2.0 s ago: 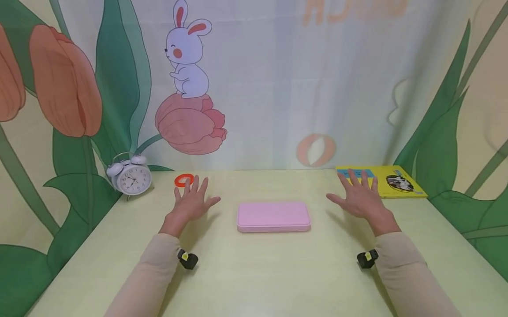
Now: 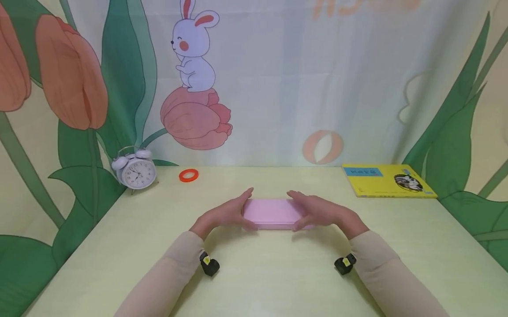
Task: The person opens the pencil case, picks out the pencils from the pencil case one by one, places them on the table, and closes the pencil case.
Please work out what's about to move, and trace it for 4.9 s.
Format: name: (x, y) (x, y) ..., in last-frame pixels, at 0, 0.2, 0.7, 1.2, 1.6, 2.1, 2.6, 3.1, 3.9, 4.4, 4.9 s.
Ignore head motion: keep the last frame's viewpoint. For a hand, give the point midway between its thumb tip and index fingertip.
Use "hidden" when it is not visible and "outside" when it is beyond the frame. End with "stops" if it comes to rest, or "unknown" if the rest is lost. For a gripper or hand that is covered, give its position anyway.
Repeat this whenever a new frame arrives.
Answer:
right hand: (287, 206) (288, 209) (289, 209) (290, 209) (288, 209) (289, 209) (289, 209) (291, 202) (304, 174) (298, 194) (299, 202)

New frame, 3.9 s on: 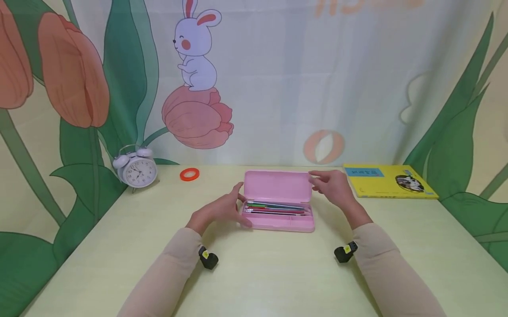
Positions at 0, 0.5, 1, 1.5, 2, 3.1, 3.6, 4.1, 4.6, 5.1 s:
left hand: (249, 198) (249, 198) (251, 201) (252, 207) stops
right hand: (305, 174) (299, 194) (300, 202) (299, 204) (299, 205) (302, 196) (295, 198) (290, 203) stops

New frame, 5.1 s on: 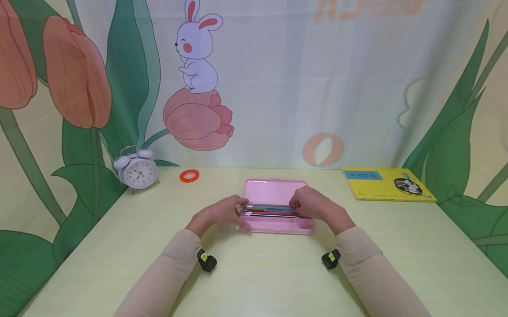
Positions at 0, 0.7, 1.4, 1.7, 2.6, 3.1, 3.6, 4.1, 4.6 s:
teal pencil: (277, 207) (290, 195) (351, 213) (348, 217) (345, 213) stops
right hand: (289, 206) (305, 196) (359, 214) (357, 216) (344, 209) stops

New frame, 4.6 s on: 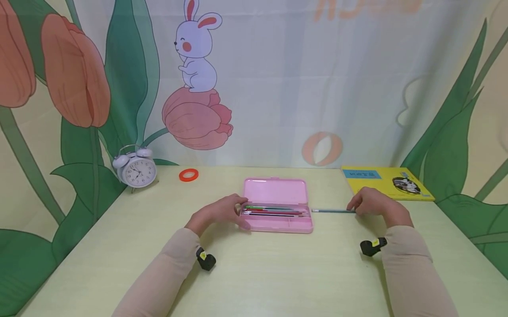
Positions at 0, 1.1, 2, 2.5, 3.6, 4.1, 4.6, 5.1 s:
black pencil: (275, 215) (275, 215) (275, 215) (275, 215) (275, 214) (276, 209) (306, 205) (342, 211)
right hand: (344, 207) (343, 203) (288, 204) (281, 210) (278, 212) (285, 207) (309, 203) (341, 211)

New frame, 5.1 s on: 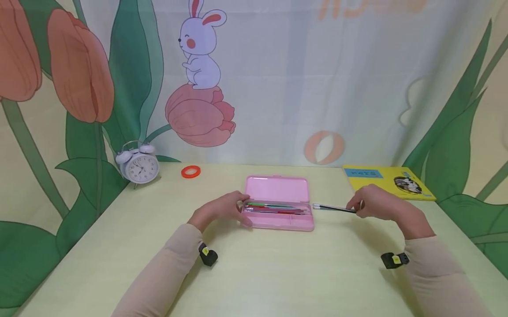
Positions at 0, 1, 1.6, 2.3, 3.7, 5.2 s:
black pencil: (344, 210) (359, 226) (359, 226) (356, 223) (345, 211) (345, 211)
right hand: (343, 210) (356, 223) (348, 219) (344, 218) (334, 207) (340, 207)

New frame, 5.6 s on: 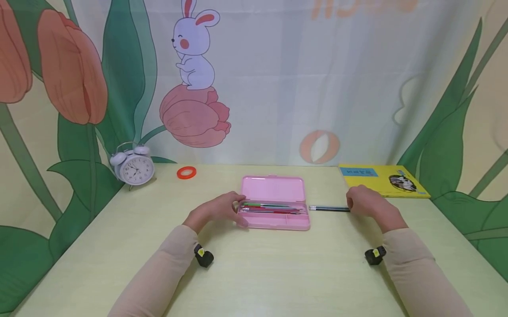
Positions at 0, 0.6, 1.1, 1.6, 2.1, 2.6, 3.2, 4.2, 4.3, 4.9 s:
red pencil: hidden hidden (274, 211) (274, 211) (274, 211) (273, 210) (273, 209) (324, 217) (332, 218) (353, 224)
right hand: (343, 205) (352, 207) (324, 195) (280, 201) (270, 202) (268, 206) (268, 205) (320, 216) (325, 216) (337, 219)

